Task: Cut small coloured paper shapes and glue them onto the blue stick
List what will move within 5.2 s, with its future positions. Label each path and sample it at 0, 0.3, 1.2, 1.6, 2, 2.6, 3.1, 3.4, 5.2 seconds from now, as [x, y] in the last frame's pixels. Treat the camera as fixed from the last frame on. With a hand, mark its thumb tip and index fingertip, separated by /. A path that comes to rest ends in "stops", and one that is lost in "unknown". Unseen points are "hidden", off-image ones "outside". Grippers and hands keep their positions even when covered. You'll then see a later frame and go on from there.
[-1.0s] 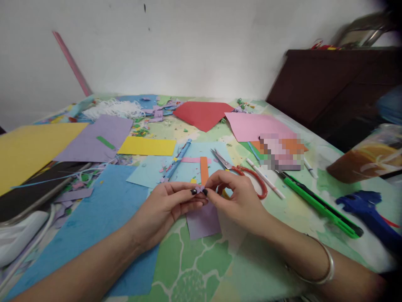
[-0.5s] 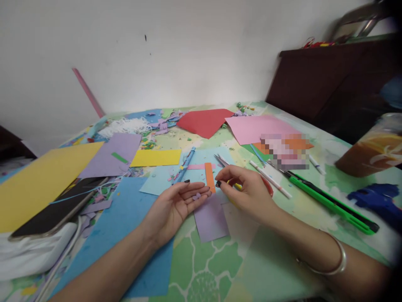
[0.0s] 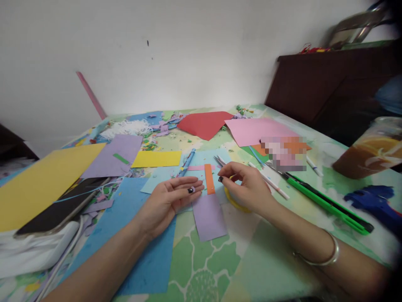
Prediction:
small purple paper rectangle: [209, 217] [209, 217] [209, 217] [209, 217] [209, 217] [215, 231] [215, 208] [209, 204] [210, 213]
tiny purple paper cutout: [193, 190] [171, 176] hidden hidden hidden hidden hidden hidden hidden
decorated blue stick: [187, 164] [187, 164] [187, 164] [187, 164] [186, 163] [184, 174] stops
left hand: [194, 189]/[198, 179] [165, 164]/[176, 165] [161, 165]/[162, 165] [170, 173]/[170, 165] [206, 214]/[201, 198] [203, 205]/[205, 205] [205, 196]/[206, 200] [199, 191]/[203, 182] unknown
right hand: [226, 179]/[219, 178] [227, 176]/[222, 176] [233, 171]/[228, 169] [236, 173]/[240, 169] [233, 180]/[237, 173] [214, 204]/[210, 191] [214, 189]/[214, 186] [217, 184]/[212, 180] [211, 198]/[207, 194]

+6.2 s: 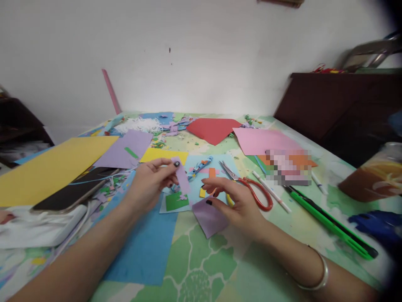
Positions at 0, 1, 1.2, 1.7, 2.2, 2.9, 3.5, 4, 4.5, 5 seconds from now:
purple paper strip: [182, 176] [205, 179] [206, 177] [206, 177] [205, 178] [204, 179] [205, 178] [207, 181] [207, 179] [189, 176]
left hand: [180, 164]/[175, 163] [205, 185]/[197, 175] [210, 196]/[210, 193] [207, 193]/[206, 191] [209, 192]/[204, 190] [207, 193]/[205, 205] [209, 192]/[210, 201] [206, 198]/[206, 205] [204, 195]/[203, 204] [194, 190]/[199, 193]
right hand: [213, 199]/[203, 185] [210, 196]/[212, 192] [211, 195]/[215, 191] [211, 195]/[214, 194] [211, 194]/[217, 194] [209, 194]/[212, 195] [212, 192]/[212, 200] [214, 203]/[218, 209] [220, 198]/[214, 205] [238, 192]/[244, 180]

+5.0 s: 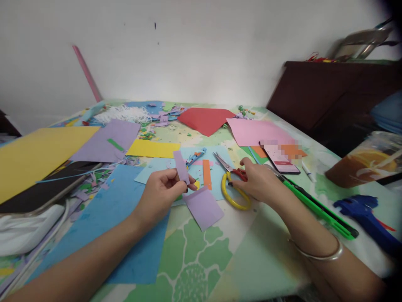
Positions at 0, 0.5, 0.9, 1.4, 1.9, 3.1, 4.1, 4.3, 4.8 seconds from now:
scissors with yellow and red handles: [231, 173] [235, 168] [230, 161] [224, 189] [221, 191] [220, 193] [222, 184] [220, 189] [220, 186]
purple paper strip: [182, 169] [180, 159] [176, 152] [185, 154] [188, 155] [187, 158] [183, 165] [180, 164] [176, 169]
left hand: [187, 183]/[192, 186] [190, 174]/[175, 179] [181, 164]/[179, 161] [181, 167]/[179, 155] [185, 168]/[182, 162] [183, 172]/[176, 158] [186, 167]/[184, 163] [185, 167]/[184, 165] [182, 168]/[171, 172]
right hand: [233, 183]/[239, 171] [235, 174]/[240, 160] [229, 183]/[224, 159] [219, 209]/[222, 198] [216, 213]/[218, 200] [216, 214]/[221, 206] [212, 204]/[214, 191] [211, 208]/[213, 197] [215, 201]/[228, 197]

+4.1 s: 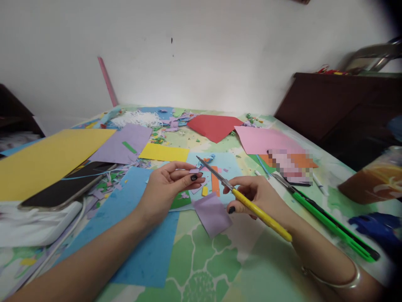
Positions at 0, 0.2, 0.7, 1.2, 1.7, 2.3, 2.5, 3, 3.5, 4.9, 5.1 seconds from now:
scissors with yellow and red handles: [236, 192] [232, 197] [232, 194] [226, 200] stops
left hand: [198, 173]/[195, 169] [198, 173]/[196, 171] [195, 174]/[184, 177] [201, 176]/[200, 179] stops
right hand: [223, 211]/[224, 199] [221, 215]/[222, 204] [224, 209]/[238, 205] [216, 214]/[223, 200] [208, 220]/[220, 199] [217, 213]/[222, 200] [217, 214]/[223, 202] [219, 214]/[223, 202] [219, 214]/[225, 202] [217, 210]/[220, 196] [218, 211]/[221, 196]

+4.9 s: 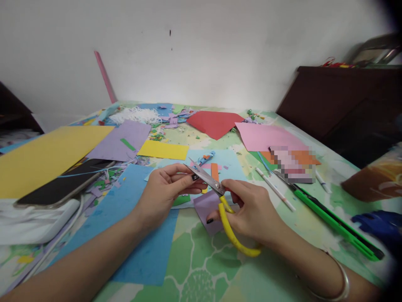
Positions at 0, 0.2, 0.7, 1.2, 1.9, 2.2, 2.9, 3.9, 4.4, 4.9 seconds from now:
right hand: [217, 208]/[220, 194] [217, 209]/[220, 194] [218, 211]/[222, 195] [217, 210]/[223, 196] [218, 205]/[225, 194] [218, 209]/[225, 196] [218, 212]/[223, 199] stops

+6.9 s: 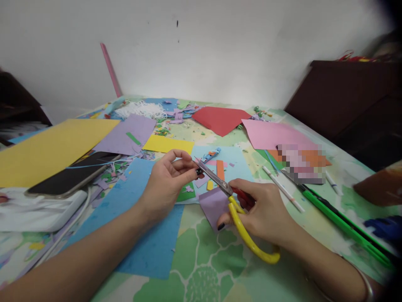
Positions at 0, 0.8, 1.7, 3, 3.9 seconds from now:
purple paper strip: [199, 168] [199, 170] [193, 175] [201, 172] [200, 173]
left hand: [201, 169]/[190, 160] [200, 173]/[179, 165] [193, 178]/[174, 162] [203, 175]/[178, 167] [201, 176]/[175, 168]
right hand: [223, 214]/[230, 203] [223, 212]/[231, 200] [223, 213]/[229, 199] [215, 230]/[234, 214] [215, 237]/[231, 215]

